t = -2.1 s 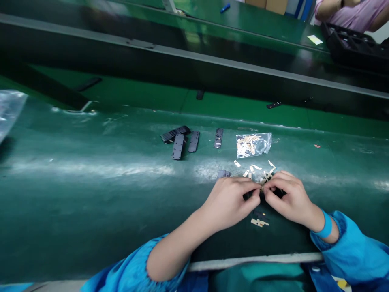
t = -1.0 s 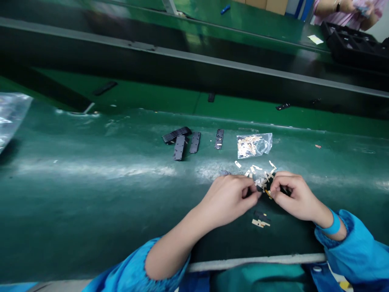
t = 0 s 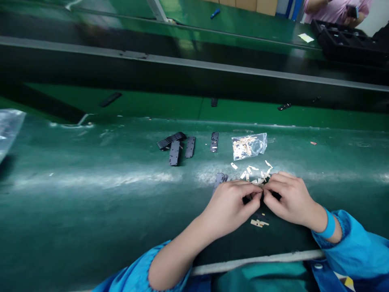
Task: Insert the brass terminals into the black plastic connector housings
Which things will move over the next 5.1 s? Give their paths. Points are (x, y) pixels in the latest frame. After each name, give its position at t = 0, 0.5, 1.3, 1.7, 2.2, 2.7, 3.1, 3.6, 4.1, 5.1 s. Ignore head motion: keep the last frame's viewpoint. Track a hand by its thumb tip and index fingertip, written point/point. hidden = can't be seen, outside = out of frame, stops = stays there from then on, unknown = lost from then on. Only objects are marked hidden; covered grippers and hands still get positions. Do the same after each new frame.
black plastic connector housing: (221, 179) (221, 179) (221, 179) (221, 179) (221, 179) (221, 179) (221, 179) (221, 179) (217, 177) (262, 184)
small black and brass terminal strip: (263, 190) (259, 181) (262, 183) (263, 180) (267, 182) (264, 183) (262, 183) (264, 184) (265, 180) (271, 180)
left hand: (258, 195)/(264, 199) (255, 184)/(251, 188) (264, 189)/(262, 197) (263, 187)/(265, 194) (267, 189)/(267, 198) (266, 184)/(260, 187) (267, 182)/(256, 190) (264, 180)/(256, 185) (223, 184)/(206, 192) (265, 195)/(266, 170)
right hand: (266, 191)/(264, 198) (265, 178)/(263, 177) (263, 182)/(264, 182) (266, 180)/(267, 178) (267, 178)/(268, 179) (263, 188)/(265, 190) (260, 189)/(264, 192) (262, 191)/(266, 193) (263, 185)/(265, 188) (270, 182)/(274, 185)

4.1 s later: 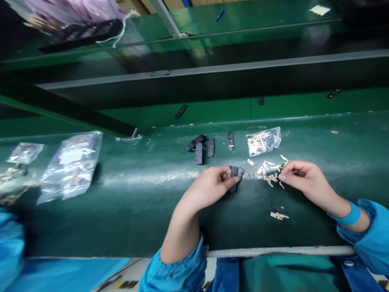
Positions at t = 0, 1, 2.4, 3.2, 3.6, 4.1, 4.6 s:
black plastic connector housing: (235, 172) (278, 177) stops
left hand: (241, 178)/(227, 186) (281, 188)/(281, 163) (282, 190)/(282, 164) (284, 190)/(281, 164) (284, 188)/(277, 163) (284, 189)/(278, 164) (282, 184)/(282, 164)
right hand: (278, 178)/(281, 181) (286, 175)/(290, 178) (285, 177)/(290, 179) (285, 177)/(290, 179) (284, 180)/(287, 176) (284, 181)/(288, 177) (280, 185)/(287, 177)

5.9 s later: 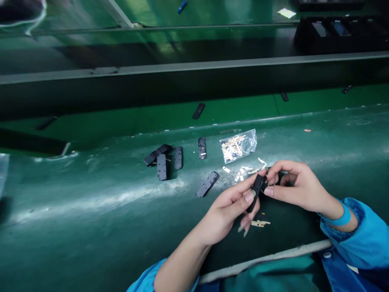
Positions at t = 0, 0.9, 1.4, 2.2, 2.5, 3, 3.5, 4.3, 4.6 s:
black plastic connector housing: (257, 191) (261, 198) (263, 205) (259, 200) (251, 194) (253, 191) (297, 83) stops
left hand: (256, 193)/(264, 169) (260, 202)/(271, 205) (259, 203)/(276, 204) (259, 197)/(267, 203) (255, 195)/(255, 203) (255, 190)/(256, 192) (225, 174)/(229, 176) (257, 197)/(252, 212) (261, 199)/(252, 216)
right hand: (261, 192)/(268, 185) (260, 200)/(268, 183) (273, 184)/(280, 186) (265, 212)/(275, 208) (256, 197)/(270, 199) (257, 183)/(276, 188) (262, 208)/(263, 204) (263, 213)/(261, 207) (263, 206)/(262, 216)

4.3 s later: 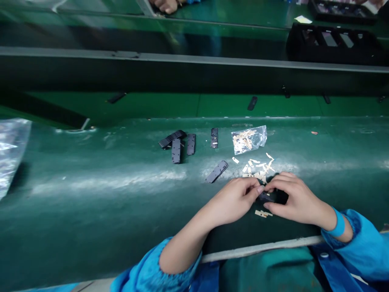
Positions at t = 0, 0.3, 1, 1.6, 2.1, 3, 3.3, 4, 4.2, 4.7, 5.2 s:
small black and brass terminal strip: (265, 195) (265, 195) (268, 189) (264, 180) (264, 181) (265, 183) (262, 178) (265, 185) stops
left hand: (263, 187)/(258, 201) (268, 189)/(258, 204) (272, 197)/(266, 204) (261, 177)/(258, 184) (259, 183)/(266, 183) (264, 185)/(264, 189) (258, 180)/(263, 184) (260, 189)/(266, 193) stops
right hand: (267, 203)/(266, 197) (268, 196)/(266, 205) (270, 189)/(271, 193) (264, 184)/(263, 189) (267, 180)/(263, 187) (273, 184)/(268, 188) (268, 180)/(264, 182) (270, 187)/(270, 193) (272, 187)/(273, 194) (271, 188)/(270, 193) (271, 186)/(270, 192)

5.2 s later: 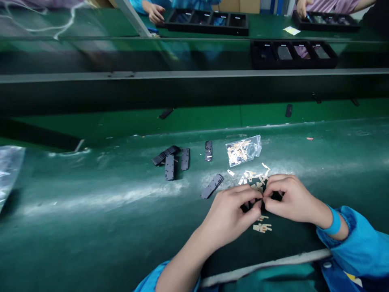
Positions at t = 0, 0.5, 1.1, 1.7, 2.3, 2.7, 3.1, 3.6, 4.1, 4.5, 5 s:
small black and brass terminal strip: (263, 199) (262, 198) (250, 181) (257, 192) (266, 184) (259, 189) (264, 187) (264, 181) (264, 185) (263, 187) (264, 190)
left hand: (256, 203)/(263, 207) (257, 203)/(262, 208) (249, 185)/(247, 185) (251, 194)/(255, 200) (248, 189)/(263, 192) (259, 193)/(258, 197) (267, 190)/(262, 194) (266, 189)/(266, 191) (267, 187)/(259, 189) (267, 187)/(258, 192) (269, 193)/(259, 195)
right hand: (268, 199)/(267, 205) (268, 199)/(265, 205) (271, 175)/(272, 183) (260, 198)/(253, 191) (270, 185)/(265, 193) (266, 190)/(260, 196) (263, 184)/(266, 187) (265, 182)/(265, 183) (263, 188)/(264, 192) (263, 189)/(264, 191) (263, 196)/(264, 196)

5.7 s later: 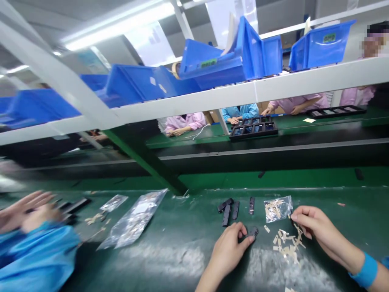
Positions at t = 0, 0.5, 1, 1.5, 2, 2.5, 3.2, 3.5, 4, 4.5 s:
black plastic connector housing: (250, 234) (241, 225) (281, 219) (285, 226) stops
left hand: (249, 238)/(243, 239) (239, 227)/(240, 231) (288, 223)/(274, 205) (291, 231)/(276, 211) (289, 235)/(280, 211) (288, 238)/(283, 212) (288, 236)/(282, 212) (288, 237)/(282, 213) (290, 235)/(281, 213) (290, 233)/(281, 212)
right hand: (290, 217)/(292, 223) (290, 209)/(293, 217) (288, 215)/(290, 218) (288, 213)/(293, 220) (288, 216)/(294, 222) (289, 220)/(294, 223) stops

